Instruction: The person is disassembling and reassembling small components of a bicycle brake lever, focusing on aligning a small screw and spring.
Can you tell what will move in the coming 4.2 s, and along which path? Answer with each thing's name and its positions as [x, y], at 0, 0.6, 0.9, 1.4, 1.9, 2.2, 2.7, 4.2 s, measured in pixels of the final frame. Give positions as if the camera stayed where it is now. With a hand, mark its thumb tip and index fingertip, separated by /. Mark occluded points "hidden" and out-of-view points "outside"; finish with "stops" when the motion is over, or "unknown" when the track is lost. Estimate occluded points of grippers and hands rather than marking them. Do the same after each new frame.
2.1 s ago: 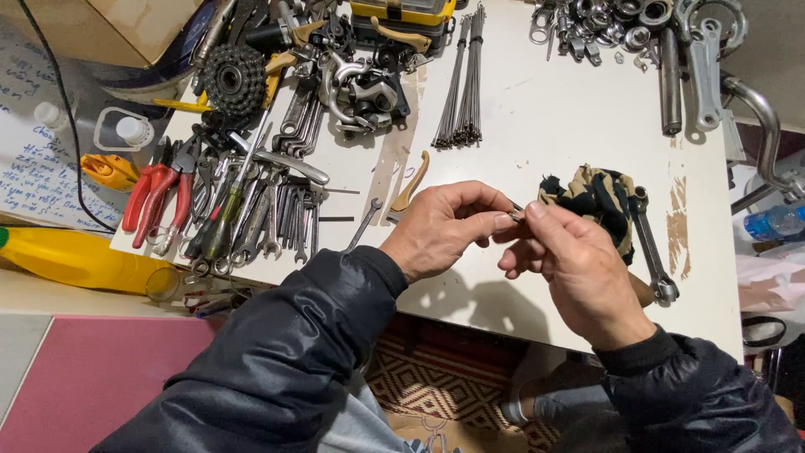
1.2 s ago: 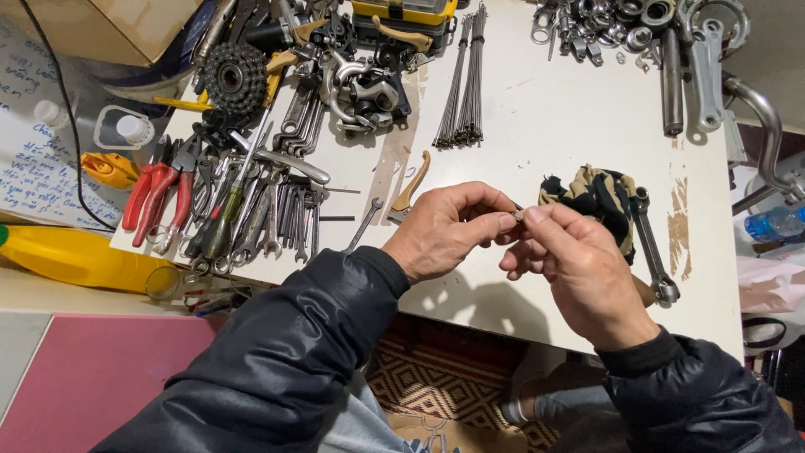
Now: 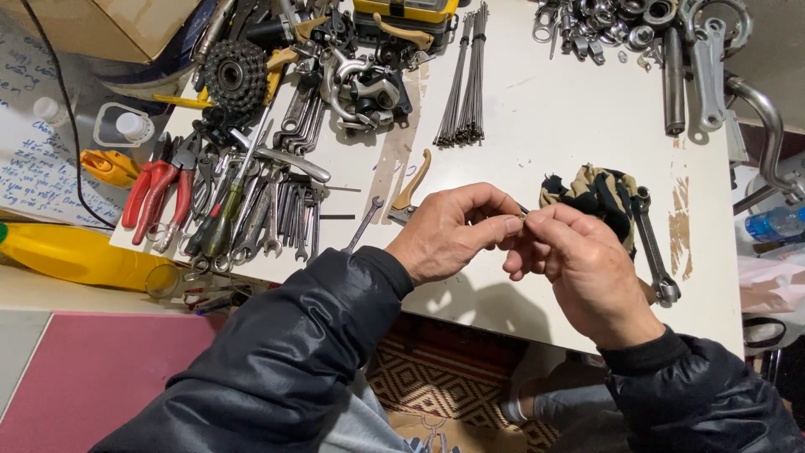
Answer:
left hand: [511, 223]/[513, 216] [511, 226]/[514, 218] [509, 224]/[513, 217] [512, 224]/[513, 218] [512, 231]/[517, 223] [511, 230]/[517, 226] [516, 233]/[520, 226] [281, 239]/[274, 235]

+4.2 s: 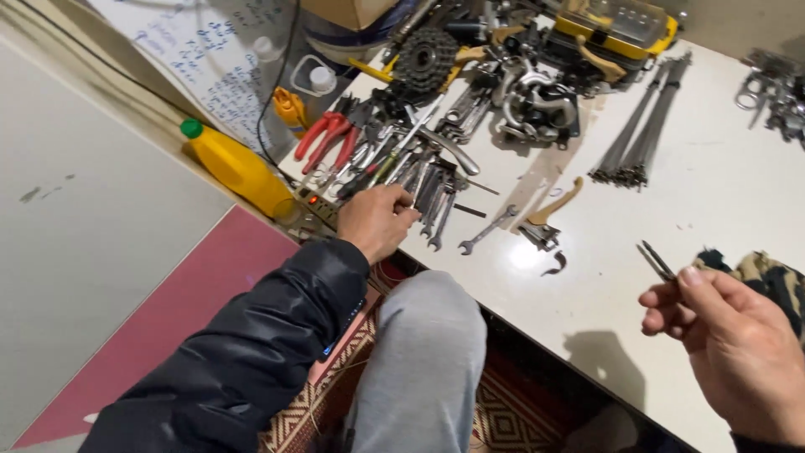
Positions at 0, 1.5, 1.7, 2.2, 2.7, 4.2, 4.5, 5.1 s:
small metal bolt with nut: hidden [658, 268] [668, 270] [683, 283] [670, 292] [664, 294] [659, 293] [658, 289]
dark combination wrench: hidden hidden [486, 188] [604, 275] [604, 297] stops
left hand: [413, 215]/[406, 209] [441, 201]/[439, 192] [483, 195]/[498, 170] [621, 286]/[642, 278] [633, 293]/[647, 287] [656, 282]/[656, 281] [650, 277]/[653, 280] [648, 276]/[649, 278]
right hand: [696, 272]/[666, 287] [675, 280]/[662, 278] [671, 291]/[675, 277] [683, 306]/[688, 274] [666, 309]/[676, 287] [659, 307]/[665, 302] stops

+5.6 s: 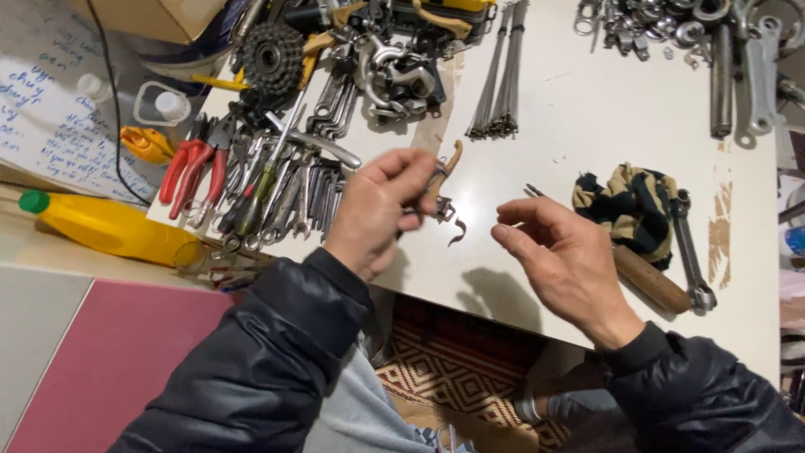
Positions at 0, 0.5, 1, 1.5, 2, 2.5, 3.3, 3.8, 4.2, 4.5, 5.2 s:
small metal bolt with nut: [441, 165] [360, 159] [378, 167] [385, 167] [404, 166] [421, 164] [529, 211] [531, 242] [527, 253] [527, 255] [524, 220]
dark combination wrench: [413, 201] [342, 198] [360, 208] [366, 208] [380, 216] [399, 216] [477, 258] [471, 276] [471, 284] [471, 285] [485, 249]
small open-ended steel wrench: [387, 217] [387, 217] hidden hidden hidden [412, 253] [559, 216] [549, 237] [540, 248] [539, 253] [530, 230]
left hand: [427, 164]/[436, 161] [344, 148]/[351, 151] [362, 158]/[370, 161] [368, 157]/[378, 160] [390, 156]/[397, 157] [409, 153]/[411, 160] [506, 206]/[525, 207] [508, 232]/[523, 241] [508, 242]/[527, 250] [510, 246]/[527, 254] [505, 204]/[515, 209]
right hand: [499, 234]/[496, 216] [425, 229]/[418, 227] [392, 236]/[387, 234] [403, 235]/[409, 224] [406, 252]/[412, 226] [419, 270]/[424, 255] [564, 225]/[546, 203] [557, 250]/[545, 245] [555, 259]/[544, 252] [556, 259]/[545, 257] [542, 239]/[532, 242]

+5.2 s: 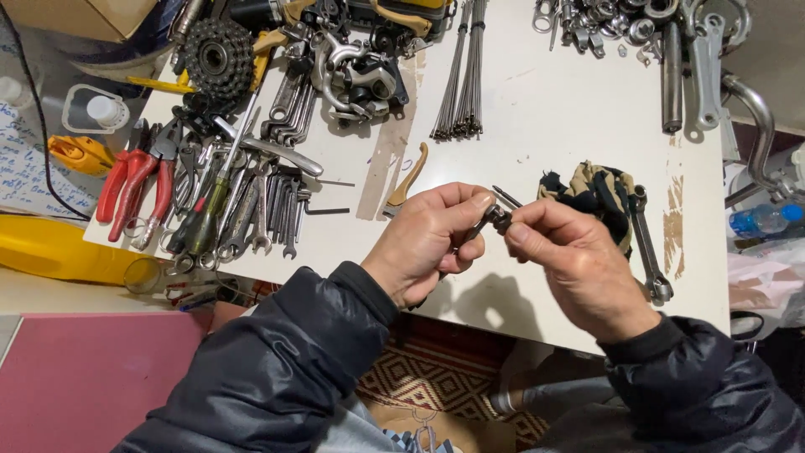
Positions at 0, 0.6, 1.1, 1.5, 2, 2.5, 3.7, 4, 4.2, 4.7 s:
small metal bolt with nut: [498, 215] [492, 191] [493, 206] [498, 223] [498, 221] [503, 228] [503, 218] [523, 195] [532, 195] [523, 201]
dark combination wrench: [460, 247] [454, 224] [446, 249] [446, 261] [449, 262] [450, 265] [461, 259] [489, 228] [498, 225] [478, 248]
small open-ended steel wrench: [506, 225] [493, 238] [506, 215] [509, 220] [507, 220] [512, 226] [529, 238] [533, 241] [520, 249] [561, 219]
left hand: [480, 200]/[489, 204] [471, 174]/[483, 178] [474, 189]/[483, 198] [483, 208]/[489, 219] [481, 208]/[489, 215] [487, 213]/[494, 221] [490, 201]/[499, 208] [510, 173]/[512, 186] [515, 180]/[523, 184] [506, 184]/[515, 191]
right hand: [516, 234]/[507, 237] [502, 224]/[491, 230] [524, 230]/[507, 222] [526, 228]/[513, 227] [520, 231]/[511, 231] [523, 230]/[519, 238] [520, 226]/[511, 231] [532, 193]/[536, 218] [553, 199]/[535, 220] [563, 233]/[558, 223]

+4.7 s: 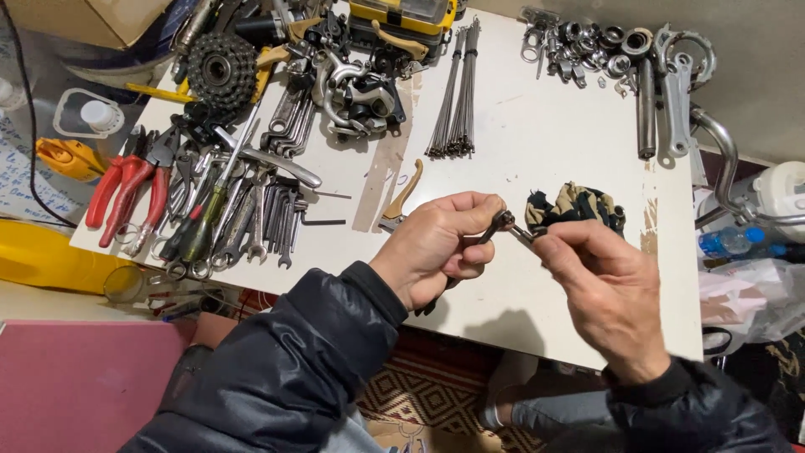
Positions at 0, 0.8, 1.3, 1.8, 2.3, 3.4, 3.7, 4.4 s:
small metal bolt with nut: [507, 219] [513, 255] [511, 266] [512, 267] [515, 246] [527, 231] [527, 244] [525, 253]
dark combination wrench: [465, 262] [468, 277] [472, 279] [476, 282] [470, 281] [483, 262] [482, 272] [486, 274]
small open-ended steel wrench: [541, 237] [525, 248] [523, 257] [520, 265] [527, 243] [542, 235] [537, 244] [533, 251]
left hand: [492, 203]/[500, 210] [503, 238]/[508, 246] [506, 248]/[505, 257] [509, 249]/[510, 258] [505, 229]/[510, 240] [514, 211]/[525, 221] [516, 228]/[520, 239] [519, 238]/[521, 251]
right hand: [543, 249]/[538, 241] [524, 261]/[533, 255] [524, 270]/[535, 267] [520, 275]/[528, 272] [526, 259]/[525, 256] [542, 245]/[550, 237] [539, 254]/[548, 244] [532, 259]/[544, 258]

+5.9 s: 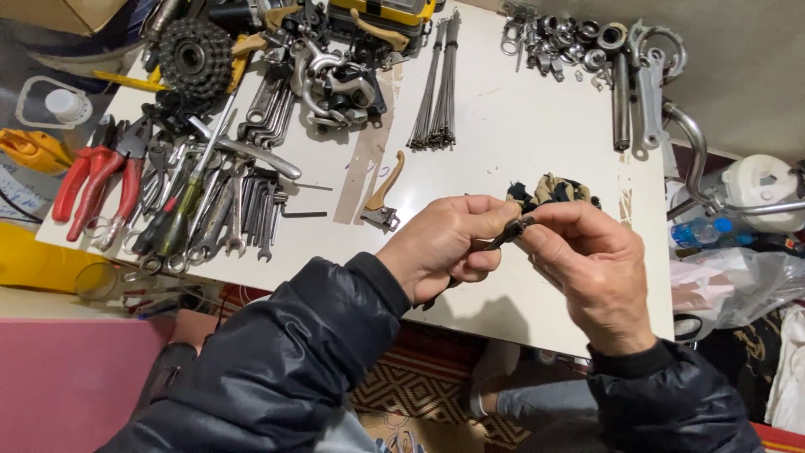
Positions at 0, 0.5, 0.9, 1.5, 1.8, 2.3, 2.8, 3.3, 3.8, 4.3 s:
small metal bolt with nut: [519, 225] [510, 232] [510, 236] [503, 228] [503, 218] [505, 218] [515, 229] [507, 221] [513, 239] [512, 246]
small open-ended steel wrench: [528, 224] [525, 237] [523, 246] [520, 260] [500, 264] [505, 267] [521, 278] [539, 273] [524, 241] [522, 247]
left hand: [511, 203]/[515, 221] [501, 215]/[504, 229] [498, 217]/[499, 232] [495, 206]/[494, 225] [495, 197]/[499, 213] [493, 197]/[498, 212] [501, 205]/[508, 219] [496, 200]/[506, 212] [501, 218]/[501, 233] [503, 225]/[501, 245]
right hand: [522, 230]/[527, 222] [521, 247]/[518, 244] [511, 241]/[514, 249] [503, 235]/[506, 249] [513, 215]/[511, 246] [517, 232]/[507, 239] [527, 242]/[518, 247] [534, 259]/[524, 253] [526, 254]/[523, 251] [527, 261]/[520, 248]

